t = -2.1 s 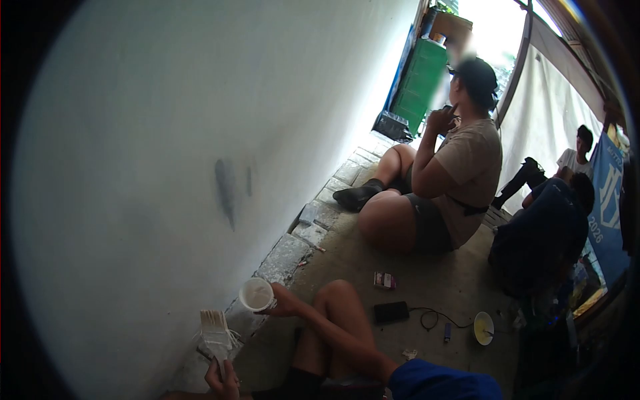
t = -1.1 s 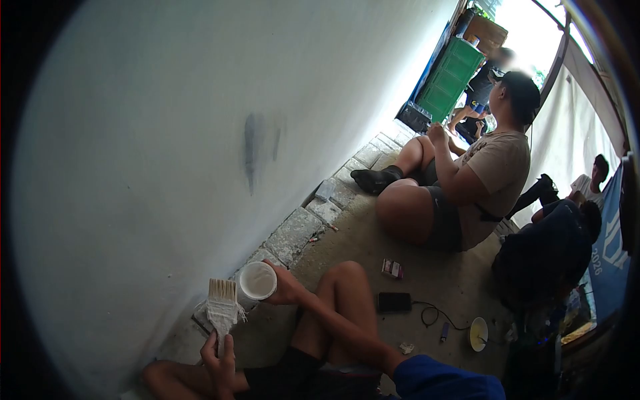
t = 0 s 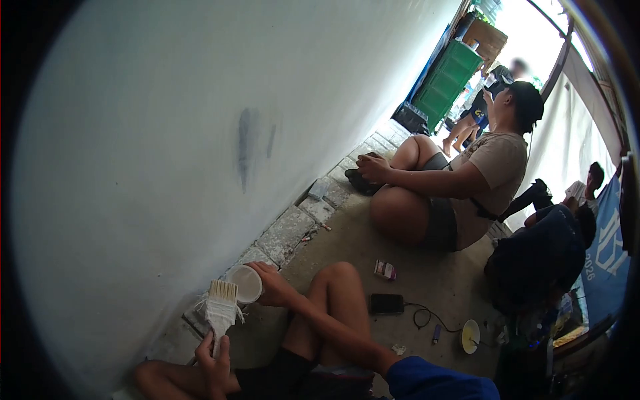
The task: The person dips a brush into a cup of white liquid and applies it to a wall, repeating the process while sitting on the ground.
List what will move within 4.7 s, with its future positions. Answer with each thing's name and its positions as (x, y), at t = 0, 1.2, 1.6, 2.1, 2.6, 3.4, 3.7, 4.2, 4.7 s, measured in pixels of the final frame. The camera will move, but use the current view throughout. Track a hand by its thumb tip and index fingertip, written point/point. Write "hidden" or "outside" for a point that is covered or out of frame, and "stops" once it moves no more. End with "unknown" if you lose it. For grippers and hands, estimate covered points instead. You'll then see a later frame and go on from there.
white-handled paintbrush: (221, 311) (226, 313) (227, 317) (224, 319) (226, 308) (234, 283) (226, 279) (218, 281) hidden
small white paint cup: (244, 285) (235, 289) (223, 304) (232, 309) (237, 297) (240, 273) (244, 268) (238, 269) hidden
left hand: (224, 338)/(215, 330) (227, 338)/(222, 331) (224, 338)/(218, 330) (217, 342)/(209, 333) (217, 323)/(211, 316) (222, 296)/(218, 293) (194, 306)/(195, 303) (235, 328)/(234, 314) unknown
right hand: (250, 296)/(244, 265) (250, 294)/(241, 269) (241, 304)/(230, 284) (244, 309)/(228, 286) (235, 307)/(228, 274) (235, 290)/(233, 265) (237, 285)/(241, 256) (233, 283)/(234, 253) unknown

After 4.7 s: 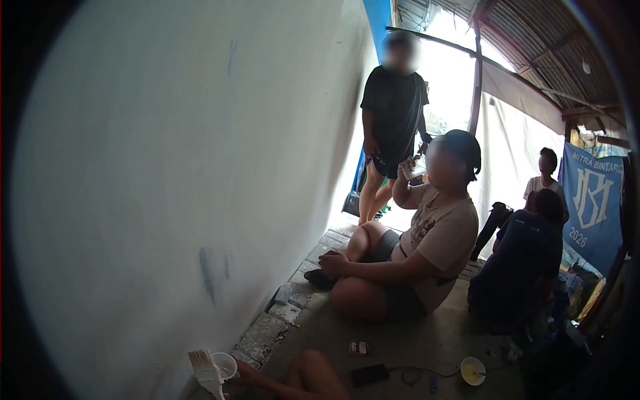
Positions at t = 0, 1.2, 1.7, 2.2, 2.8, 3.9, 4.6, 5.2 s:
white-handled paintbrush: hidden (198, 380) (180, 378) (180, 377) (178, 377) stops
clear plastic drinking cup: (414, 167) (414, 167) (414, 167) (355, 278) (370, 292) outside outside outside

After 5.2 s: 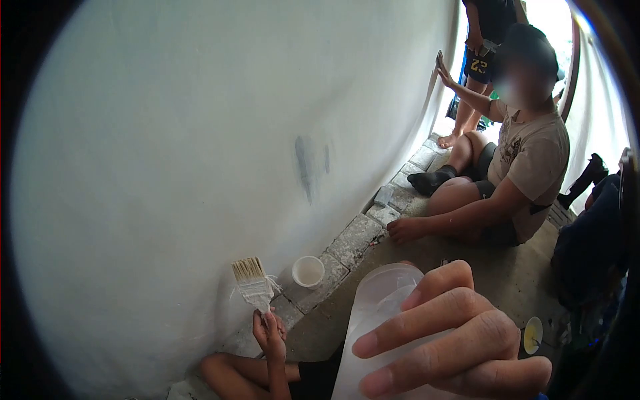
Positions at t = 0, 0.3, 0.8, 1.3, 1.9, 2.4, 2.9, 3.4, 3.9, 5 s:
clear plastic drinking cup: (392, 335) (396, 334) (394, 331) (391, 329) (397, 328) (435, 262) (542, 165) (583, 184) (591, 175) (608, 189)
right hand: outside outside outside outside outside/(466, 362) (405, 283)/(440, 214) (540, 150)/(546, 148) (583, 165)/(591, 174) (587, 156)/(597, 167) (609, 175)/(611, 171)

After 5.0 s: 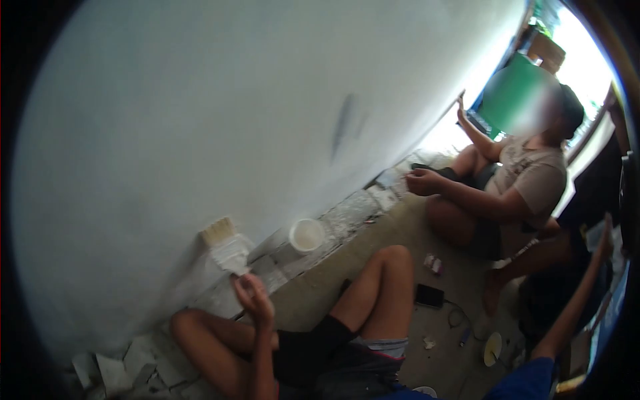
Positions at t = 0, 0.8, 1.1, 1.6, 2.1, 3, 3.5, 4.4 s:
white-handled paintbrush: (229, 251) (253, 277) (223, 254) (241, 272) (234, 286) (214, 268) (246, 285) (234, 241)
left hand: (248, 276)/(248, 270) (267, 296)/(276, 300) (243, 278)/(253, 278) (258, 293)/(263, 292) (248, 304)/(259, 308) (229, 291)/(245, 298) (254, 301)/(271, 310) (246, 263)/(264, 277)
right hand: (606, 218)/(608, 217) (585, 245)/(588, 244) (580, 248)/(584, 248) (559, 257)/(568, 249) (318, 264)/(325, 234) (306, 265)/(315, 236) (309, 267)/(320, 240) (302, 258)/(312, 230)

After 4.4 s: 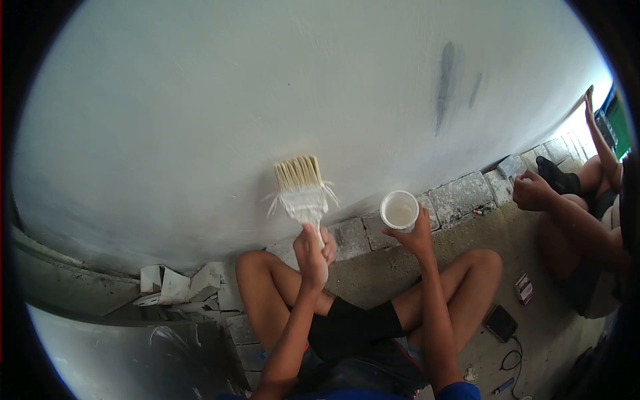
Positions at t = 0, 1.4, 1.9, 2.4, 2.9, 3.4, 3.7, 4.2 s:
white-handled paintbrush: (303, 199) (339, 176) (368, 201) (375, 223) (384, 211) (382, 165) (389, 211) (395, 182)
small white paint cup: (399, 211) (414, 206) (416, 205) (429, 204) (437, 202) (440, 201) (443, 200) (446, 202)
left hand: (308, 224)/(326, 242) (337, 205)/(359, 229) (360, 227)/(377, 252) (374, 239)/(386, 260) (381, 225)/(391, 246) (397, 204)/(398, 202) (398, 237)/(398, 237) (399, 208)/(402, 216)
right hand: (386, 230)/(407, 203) (398, 220)/(413, 203) (401, 219)/(415, 202) (412, 214)/(429, 200) (416, 210)/(434, 200) (418, 208)/(437, 199) (421, 206)/(440, 200) (422, 206)/(443, 199)

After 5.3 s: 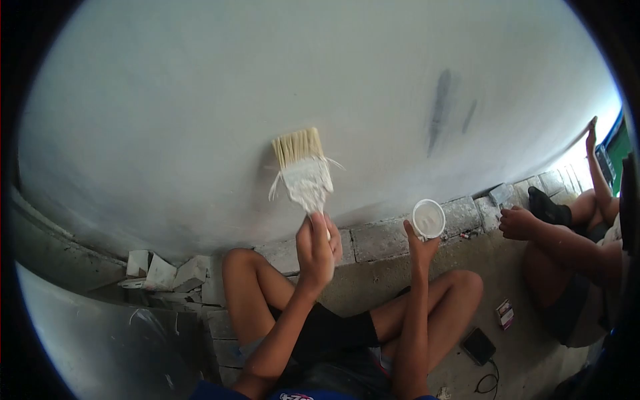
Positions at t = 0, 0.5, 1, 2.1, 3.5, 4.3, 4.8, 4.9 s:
white-handled paintbrush: (306, 178) (300, 214) (304, 249) (191, 157) (228, 193) (263, 198) (182, 154) (211, 147)
small white paint cup: (428, 219) (430, 224) (427, 225) (401, 222) (391, 223) stops
left hand: (320, 216)/(336, 236) (295, 247)/(307, 273) (299, 266)/(308, 284) (197, 203)/(223, 224) (240, 233)/(236, 236) (270, 237)/(263, 240) (205, 212)/(207, 221) (224, 205)/(222, 210)
right hand: (405, 223)/(426, 218) (406, 230)/(427, 222) (405, 230)/(425, 222) (380, 233)/(399, 220) (371, 235)/(386, 220) stops

